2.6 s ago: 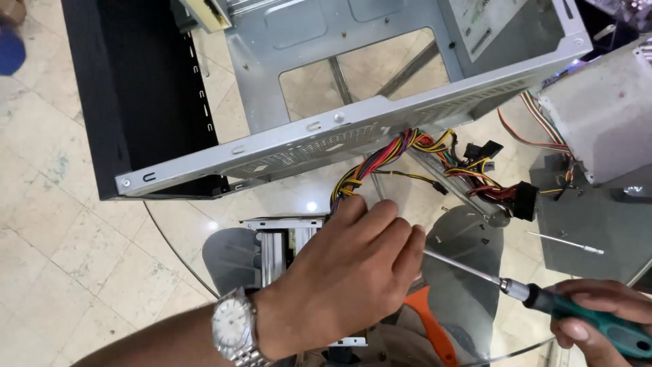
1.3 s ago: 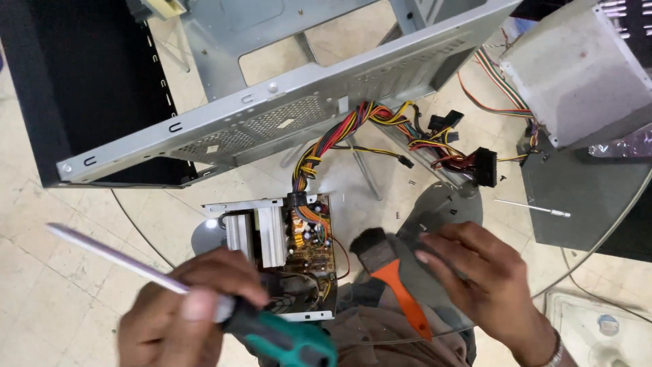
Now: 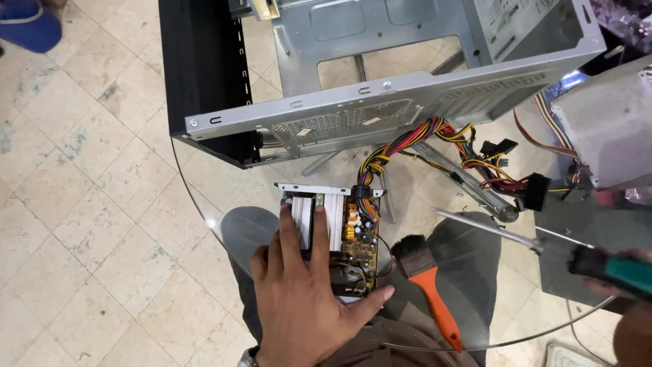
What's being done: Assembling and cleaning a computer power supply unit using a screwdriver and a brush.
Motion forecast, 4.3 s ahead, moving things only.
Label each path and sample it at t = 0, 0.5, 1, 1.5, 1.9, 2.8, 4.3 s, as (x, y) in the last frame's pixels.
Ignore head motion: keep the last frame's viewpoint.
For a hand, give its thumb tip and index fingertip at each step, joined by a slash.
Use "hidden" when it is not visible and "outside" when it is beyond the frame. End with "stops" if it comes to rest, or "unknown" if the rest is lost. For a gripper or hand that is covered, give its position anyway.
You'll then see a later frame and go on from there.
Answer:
green-handled screwdriver: (570, 259) (473, 288) (477, 268) (541, 264) (520, 296) (437, 256) (460, 281)
orange-handled brush: (427, 283) (427, 283) (463, 255) (503, 241) (498, 249) stops
left hand: (390, 286)/(319, 206) (374, 285)/(327, 197) (375, 280)/(354, 178) (371, 287)/(365, 187) (392, 261)/(374, 178) (384, 240)/(373, 182) (355, 227)/(353, 216)
right hand: outside/(641, 253) (451, 319)/(447, 293) (491, 290)/(454, 262) (526, 284)/(519, 247) (529, 318)/(588, 292) (436, 281)/(493, 265) (466, 296)/(481, 280)

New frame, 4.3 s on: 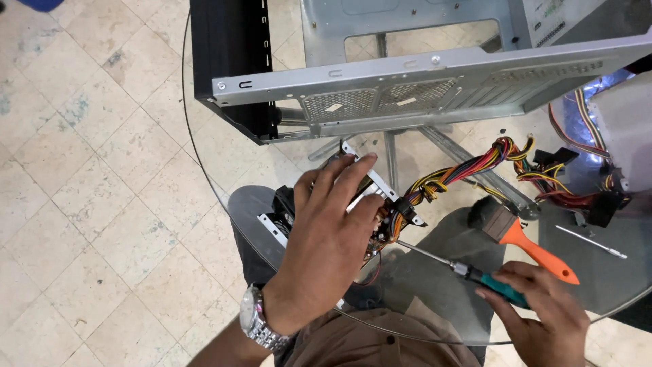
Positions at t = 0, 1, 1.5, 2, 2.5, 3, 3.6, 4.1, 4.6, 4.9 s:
green-handled screwdriver: (474, 275) (462, 265) (462, 265) (462, 265) (462, 265) (462, 265) (462, 265) (491, 279) stops
open power supply unit with coloured cables: (341, 219) (338, 235) (338, 235) (341, 234) (341, 231) (343, 227) (332, 228) stops
left hand: (376, 212)/(376, 200) (384, 208)/(402, 188) (383, 209)/(401, 184) (384, 210)/(401, 183) (397, 212)/(401, 183) (393, 208)/(403, 182) (458, 275)/(440, 272) (518, 167)/(530, 161) (534, 247)/(546, 186) (312, 255)/(313, 248)
right hand: (479, 291)/(497, 275) (402, 206)/(411, 194) (401, 207)/(406, 201) (433, 251)/(423, 234) (446, 255)/(457, 243) (438, 217)/(452, 220) (529, 281)/(541, 281) (494, 287)/(512, 270) (489, 288)/(506, 278) (492, 285)/(508, 273)

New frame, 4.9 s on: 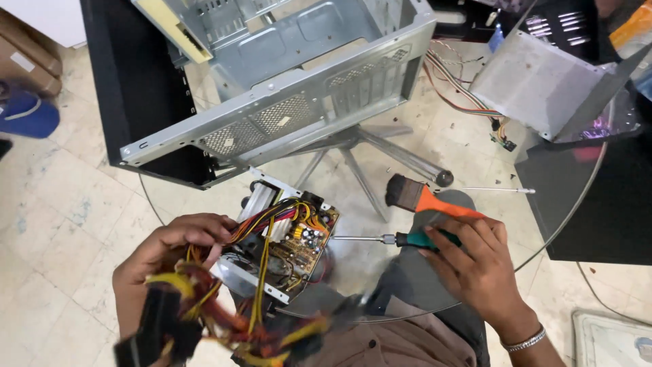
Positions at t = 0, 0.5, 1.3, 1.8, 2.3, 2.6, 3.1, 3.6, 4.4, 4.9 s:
green-handled screwdriver: (401, 240) (435, 235) (321, 209) (314, 209) (292, 204) (263, 205) (257, 209) (281, 199) (280, 200) (286, 196)
open power supply unit with coloured cables: (277, 243) (277, 243) (277, 229) (274, 228) (266, 228) (268, 228) (235, 230) (233, 228) (226, 226) (226, 226)
left hand: (220, 253)/(212, 246) (184, 228)/(206, 216) (272, 254)/(248, 198) (277, 238)/(255, 188) (275, 221)/(254, 183) (286, 224)/(272, 184) (310, 217)/(292, 146) (314, 207)/(316, 193) (325, 214)/(320, 204) (322, 216)/(312, 182)
right hand: (421, 248)/(428, 232) (471, 246)/(506, 221) (371, 230)/(382, 185) (370, 229)/(380, 184) (326, 220)/(343, 175) (310, 217)/(295, 182) (295, 221)/(279, 187) (289, 213)/(283, 185) (285, 226)/(274, 185) (289, 222)/(278, 181)

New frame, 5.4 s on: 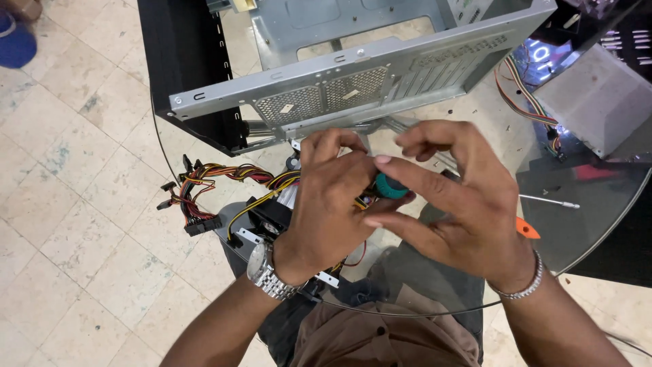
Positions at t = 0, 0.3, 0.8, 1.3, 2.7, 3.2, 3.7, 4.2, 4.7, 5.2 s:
green-handled screwdriver: (388, 186) (392, 178) (392, 183) (398, 183) (324, 201) (318, 221) (323, 235) (329, 241) (313, 250) (318, 259)
orange-handled brush: (524, 226) (524, 226) (524, 226) (524, 226) (524, 226) (524, 226) (496, 208) (472, 241) stops
left hand: (409, 187)/(382, 184) (393, 191)/(393, 173) (398, 193)/(391, 172) (391, 196)/(384, 172) (351, 214)/(338, 207) (338, 232)/(331, 217) (351, 239)/(341, 220) (359, 242)/(345, 223) (341, 253)/(332, 235) (348, 259)/(337, 240)
right hand: (367, 217)/(383, 155) (386, 194)/(388, 155) (391, 200)/(382, 163) (395, 208)/(390, 162) (413, 219)/(410, 213) (490, 173)/(494, 158) (497, 233)/(505, 218) (484, 213)/(494, 193) (553, 197)/(567, 179) (531, 165)/(526, 161)

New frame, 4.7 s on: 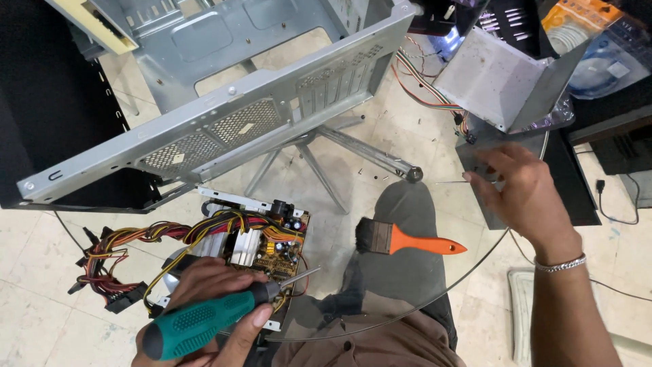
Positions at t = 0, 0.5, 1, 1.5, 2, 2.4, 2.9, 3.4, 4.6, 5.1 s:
green-handled screwdriver: (232, 308) (236, 319) (242, 321) (242, 326) (244, 328) (244, 330) (239, 338) (236, 342) (231, 351) (235, 352)
left hand: (265, 301)/(252, 284) (270, 308)/(255, 290) (276, 308)/(257, 291) (274, 311)/(254, 293) (277, 317)/(255, 296) (276, 318)/(253, 300) (274, 324)/(252, 301) (272, 327)/(249, 305) (268, 339)/(241, 319) (271, 335)/(247, 318)
right hand: (469, 178)/(476, 159) (444, 153)/(439, 151) (454, 138)/(450, 134) (459, 140)/(459, 122) (463, 133)/(454, 124) (450, 129)/(449, 120) (425, 134)/(411, 125) (422, 126)/(410, 114) (433, 118)/(413, 95) (440, 128)/(422, 116)

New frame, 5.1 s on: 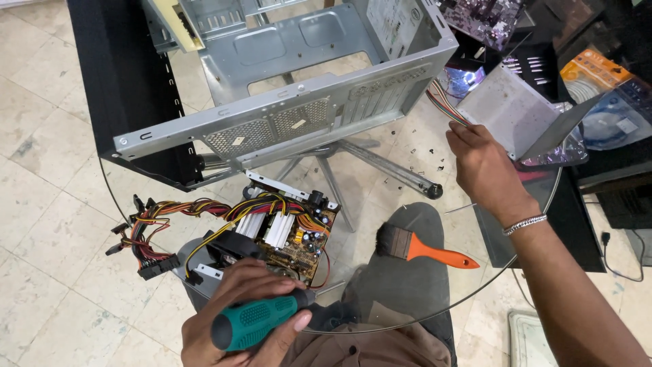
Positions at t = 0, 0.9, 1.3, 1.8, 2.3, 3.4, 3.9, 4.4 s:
green-handled screwdriver: (279, 310) (269, 320) (242, 296) (310, 267) (306, 273) (307, 297) (305, 286) (303, 274)
left hand: (312, 300)/(292, 282) (305, 313)/(281, 291) (265, 299)/(261, 285) (308, 283)/(308, 262) (304, 286)/(307, 258) (309, 302)/(316, 282) (307, 294)/(302, 275) (317, 283)/(297, 273)
right hand: (466, 151)/(450, 138) (424, 168)/(420, 155) (391, 246)/(382, 232) (356, 271)/(344, 230) (319, 308)/(299, 262) (304, 322)/(297, 297) (297, 313)/(290, 271) (287, 298)/(292, 259)

